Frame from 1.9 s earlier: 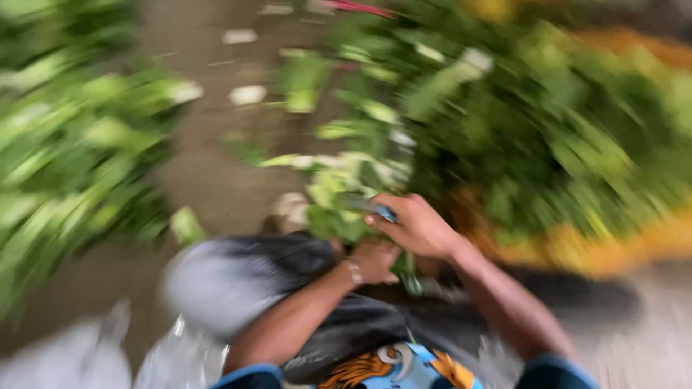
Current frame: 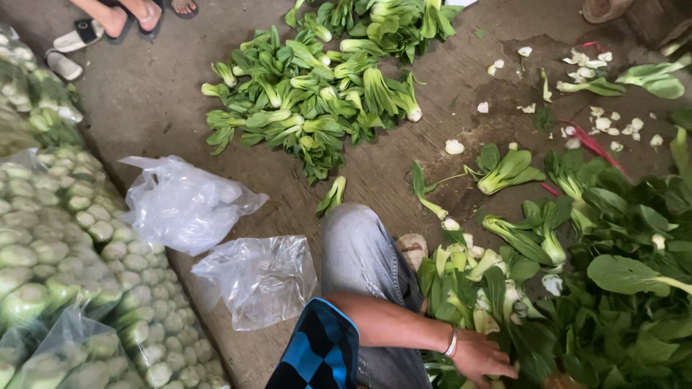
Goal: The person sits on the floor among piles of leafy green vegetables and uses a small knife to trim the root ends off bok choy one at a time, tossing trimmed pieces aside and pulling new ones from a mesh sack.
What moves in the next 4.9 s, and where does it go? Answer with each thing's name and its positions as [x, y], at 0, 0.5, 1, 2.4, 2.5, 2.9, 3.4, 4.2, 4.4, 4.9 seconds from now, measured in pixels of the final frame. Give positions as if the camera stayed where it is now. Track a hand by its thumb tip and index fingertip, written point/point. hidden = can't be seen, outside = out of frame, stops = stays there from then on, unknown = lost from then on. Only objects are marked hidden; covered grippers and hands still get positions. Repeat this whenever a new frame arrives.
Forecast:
small knife with blue handle: hidden hidden hidden [577, 375] [603, 381] outside [459, 290] outside outside outside
small bok choy: hidden hidden [512, 361] [518, 353] [518, 356] outside [410, 177] hidden hidden hidden
left hand: outside/[523, 380] outside/[539, 381] [545, 349]/[556, 355] [526, 369]/[532, 353] [523, 375]/[525, 357] outside outside outside/[462, 388] outside/[465, 384] [438, 388]/[459, 370]

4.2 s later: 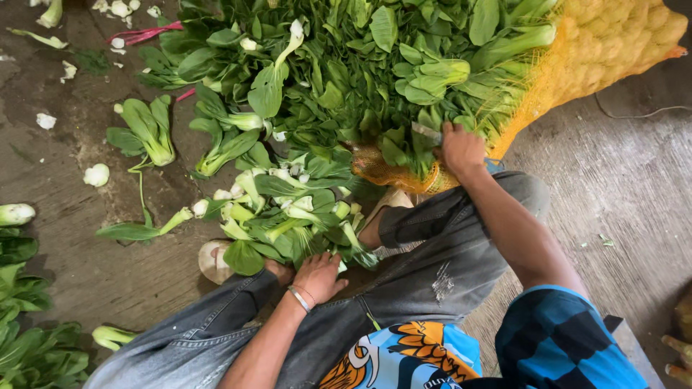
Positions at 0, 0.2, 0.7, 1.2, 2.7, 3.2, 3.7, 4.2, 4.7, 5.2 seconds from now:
small knife with blue handle: [441, 137] [453, 124] [458, 77] [413, 77] [290, 219] [292, 221] [291, 227] [299, 217] [305, 203] [315, 180]
medium bok choy: [435, 80] [435, 80] [428, 74] [391, 70] [274, 218] [286, 221] [293, 225] [303, 229] [305, 220] [294, 208]
left hand: [346, 285]/[337, 256] [342, 282]/[334, 253] [336, 275]/[326, 250] [333, 260]/[322, 236] [292, 231]/[265, 200] [297, 236]/[277, 206] [302, 241]/[282, 211] [302, 243]/[288, 217] [313, 237]/[281, 203] [296, 218]/[244, 185]
right hand: [433, 153]/[450, 128] [452, 137]/[461, 123] [464, 80]/[461, 71] [404, 94]/[413, 71] [295, 233]/[294, 208] [297, 234]/[297, 208] [298, 239]/[297, 211] [310, 231]/[303, 204] [300, 245]/[284, 201] [310, 207]/[327, 191]

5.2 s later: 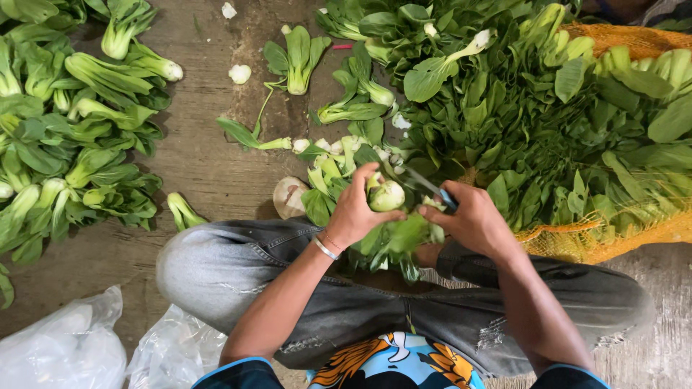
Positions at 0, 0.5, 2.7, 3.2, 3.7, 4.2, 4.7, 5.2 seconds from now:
small knife with blue handle: [439, 193] [444, 192] hidden hidden hidden hidden [458, 222] [444, 217]
medium bok choy: [387, 202] [427, 200] [182, 185] stops
large bok choy: hidden hidden hidden hidden hidden [458, 163] [377, 186] [363, 182]
left hand: [405, 217]/[375, 163] [419, 215]/[413, 176] [392, 249]/[393, 224] [389, 244]/[391, 215] [390, 243]/[392, 213] [409, 177]/[431, 201] [373, 172]/[379, 151] [384, 184]/[351, 140]
right hand: [423, 215]/[442, 209] [424, 206]/[438, 188] unknown

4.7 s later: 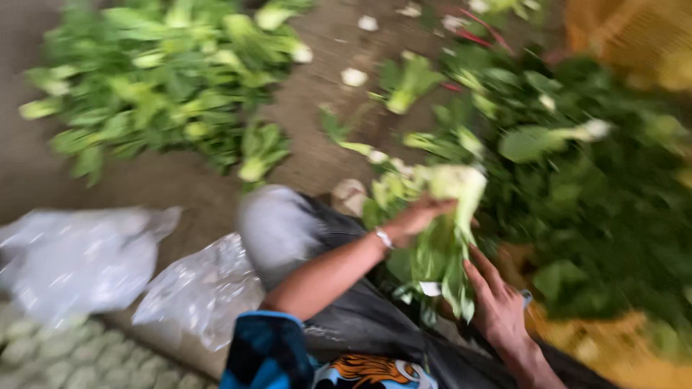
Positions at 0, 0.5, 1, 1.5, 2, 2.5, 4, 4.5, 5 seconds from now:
small knife with blue handle: [524, 298] [505, 287] [484, 224] [541, 244] [467, 251] [464, 249] [455, 251] [516, 233] [451, 256]
large bok choy: [449, 227] [442, 217] [455, 239] [455, 232] [449, 232] [447, 230] [441, 229] [432, 236] [442, 227]
left hand: [452, 211]/[464, 194] [463, 227]/[446, 172] [446, 245]/[448, 192] [465, 245]/[455, 200] [460, 244]/[451, 195] [459, 251]/[447, 201] [452, 235]/[438, 200] [445, 248]/[432, 217] [447, 233]/[434, 202]
right hand: [473, 296]/[474, 263] [508, 300]/[519, 287] [447, 243]/[496, 221] [513, 243]/[514, 235] [463, 270]/[486, 255] [465, 267]/[480, 254] [455, 267]/[471, 256] [505, 247]/[518, 242] [451, 274]/[468, 261]

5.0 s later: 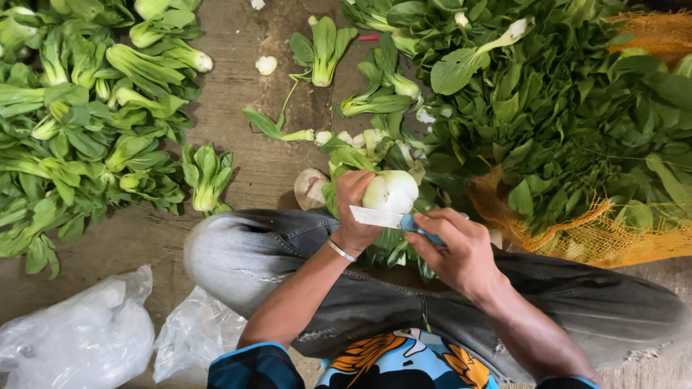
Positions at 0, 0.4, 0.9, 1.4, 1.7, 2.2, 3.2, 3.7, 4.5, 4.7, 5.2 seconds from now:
small knife with blue handle: [404, 221] [420, 210] [469, 183] [437, 195] [443, 206] [455, 190] [448, 207] [446, 206] [434, 244] [427, 245] [422, 240]
large bok choy: [388, 196] [390, 200] [376, 196] [376, 195] [392, 193] [378, 185] [372, 113] [362, 154] [380, 144] [383, 112] [375, 90]
left hand: [397, 198]/[369, 175] [402, 204]/[371, 180] [398, 200]/[354, 159] [332, 152]/[367, 144] [357, 154]/[394, 160] [346, 156]/[379, 161] [325, 124]/[344, 122] [325, 127]/[358, 121] [331, 128]/[358, 118] [330, 124]/[350, 113] [337, 127]/[353, 116]
right hand: [411, 239]/[422, 221] [420, 225]/[432, 208] [471, 193]/[480, 180] [438, 212]/[444, 201] [456, 209]/[447, 208] [467, 194]/[457, 192] [457, 209]/[449, 202] [452, 207]/[446, 198] [429, 223]/[425, 218] [417, 222]/[414, 218] [411, 218]/[408, 215]

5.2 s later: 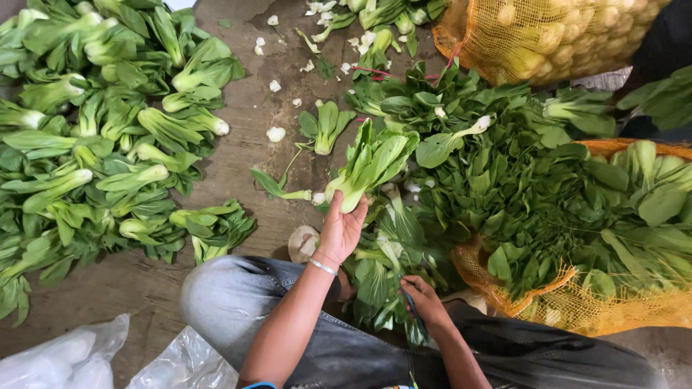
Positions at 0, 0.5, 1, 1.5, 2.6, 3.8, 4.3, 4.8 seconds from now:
small knife with blue handle: [410, 303] [409, 301] [410, 303] [422, 299] [611, 290] [587, 291] [680, 314] hidden
small bok choy: hidden hidden hidden hidden [403, 210] [397, 297] [420, 305] [424, 302]
long leafy bok choy: hidden hidden hidden hidden hidden hidden [613, 287] [598, 309]
left hand: [337, 191]/[351, 184] [339, 194]/[356, 190] [336, 194]/[352, 191] [338, 201]/[350, 195] [384, 261]/[370, 231] [405, 329]/[413, 323] [423, 290]/[419, 270] [557, 269]/[570, 282]
right hand: [400, 280]/[397, 277] [400, 281]/[398, 278] [400, 279]/[397, 277] [417, 274]/[415, 269] [582, 290]/[620, 291] [577, 311]/[593, 294] [640, 311]/[648, 315] [612, 329]/[616, 313]

